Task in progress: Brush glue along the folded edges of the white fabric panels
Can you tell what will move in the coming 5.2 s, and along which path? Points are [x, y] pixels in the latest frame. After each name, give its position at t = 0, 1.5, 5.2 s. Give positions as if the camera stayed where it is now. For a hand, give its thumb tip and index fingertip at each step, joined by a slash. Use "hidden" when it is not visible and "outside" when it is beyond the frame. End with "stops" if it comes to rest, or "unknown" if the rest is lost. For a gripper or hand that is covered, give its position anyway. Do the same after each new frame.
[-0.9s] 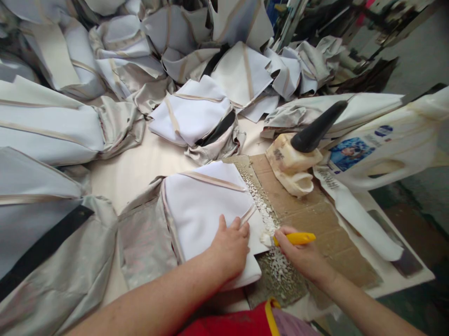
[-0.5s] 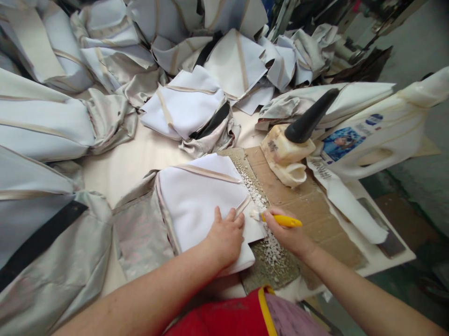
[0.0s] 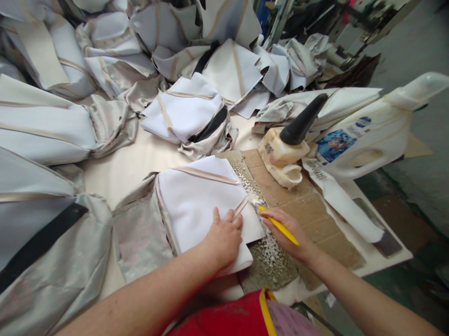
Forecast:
yellow-handled glue brush: [276, 223] [262, 181] [175, 104]
white fabric panel with grey lining: [186, 219] [187, 220] [16, 107]
white fabric panel with grey lining: [188, 115] [188, 115] [168, 108]
left hand: [244, 237]/[246, 225] [244, 238]/[246, 222] [86, 215]/[75, 202]
right hand: [268, 221]/[261, 217] [253, 180]/[251, 186] [171, 100]/[174, 103]

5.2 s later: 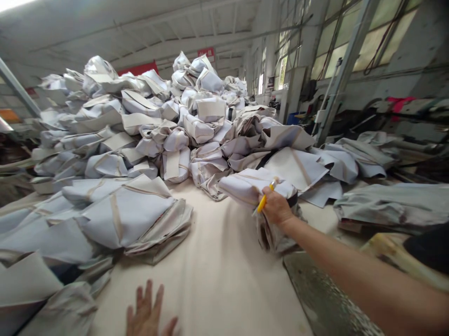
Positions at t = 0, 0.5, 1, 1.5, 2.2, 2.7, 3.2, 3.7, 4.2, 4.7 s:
yellow-handled glue brush: [265, 198] outside hidden outside outside outside outside outside [404, 298] outside
white fabric panel with grey lining: [258, 201] [252, 306] outside outside outside outside outside outside outside outside
left hand: [171, 308]/[166, 284] [220, 304]/[201, 281] outside outside [284, 279]/[272, 260] [286, 256]/[278, 255] [282, 264]/[273, 262] [307, 270]/[298, 255] outside/[366, 323] outside/[363, 324]
right hand: [263, 196]/[264, 197] outside unknown

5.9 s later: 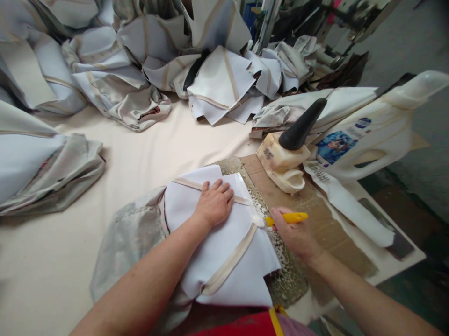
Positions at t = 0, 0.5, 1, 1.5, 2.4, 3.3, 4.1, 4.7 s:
yellow-handled glue brush: [281, 219] [284, 227] [319, 283] [289, 217] [258, 181] [340, 181] [246, 165] [252, 174]
white fabric panel with grey lining: [191, 240] [189, 240] [191, 237] [189, 240] [202, 225] hidden [187, 222] [186, 224]
left hand: [233, 200]/[235, 195] [256, 269]/[254, 254] [251, 260]/[255, 253] [251, 263]/[254, 254] [201, 177]/[196, 175] unknown
right hand: [272, 212]/[275, 226] [276, 218]/[278, 233] [311, 269]/[307, 283] [280, 211]/[277, 219] [253, 176]/[253, 187] [332, 171]/[325, 175] [238, 162]/[241, 169] [242, 172]/[245, 178]

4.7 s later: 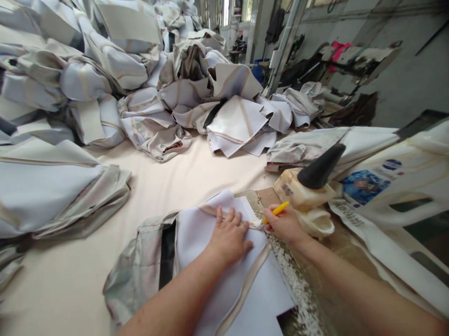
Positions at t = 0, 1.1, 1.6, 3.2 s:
yellow-handled glue brush: [274, 213] [287, 243] [319, 301] hidden
white fabric panel with grey lining: [202, 266] [202, 277] [198, 277] [209, 276]
left hand: [255, 245]/[250, 225] [253, 244]/[251, 225] [253, 244]/[251, 225] [218, 213]/[210, 196]
right hand: [262, 209]/[266, 217] [278, 235]/[281, 246] [302, 291]/[310, 313] unknown

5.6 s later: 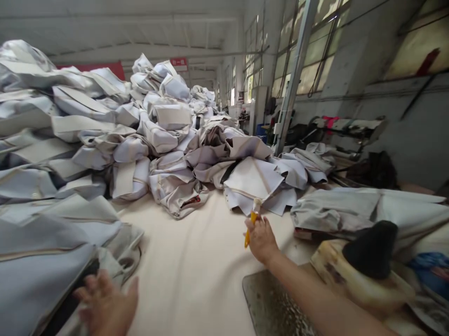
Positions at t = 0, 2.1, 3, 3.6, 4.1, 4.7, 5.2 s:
yellow-handled glue brush: [252, 222] hidden outside [318, 323] [307, 303] outside outside
white fabric panel with grey lining: [253, 184] outside outside outside outside outside outside
left hand: [144, 272]/[126, 258] [238, 316]/[223, 288] outside outside outside outside unknown

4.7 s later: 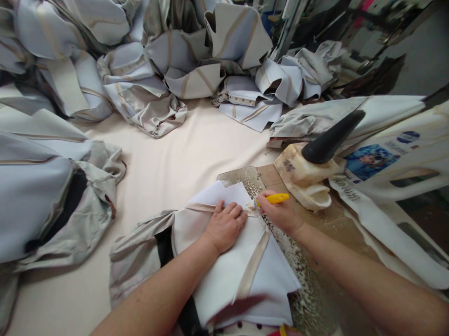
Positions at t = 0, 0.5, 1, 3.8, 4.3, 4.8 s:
yellow-handled glue brush: [269, 200] [295, 230] [324, 284] [269, 174] [277, 175] [269, 173]
white fabric panel with grey lining: [208, 257] [207, 254] [204, 254] [220, 233] stops
left hand: [246, 223]/[249, 217] [286, 303]/[275, 271] [281, 300]/[271, 270] [264, 221]/[260, 202] [263, 220]/[258, 198] [263, 220]/[257, 202]
right hand: [261, 198]/[262, 208] [281, 225]/[284, 237] [306, 274]/[315, 294] [261, 171]/[258, 178] [268, 175]/[268, 182] [264, 175]/[265, 182]

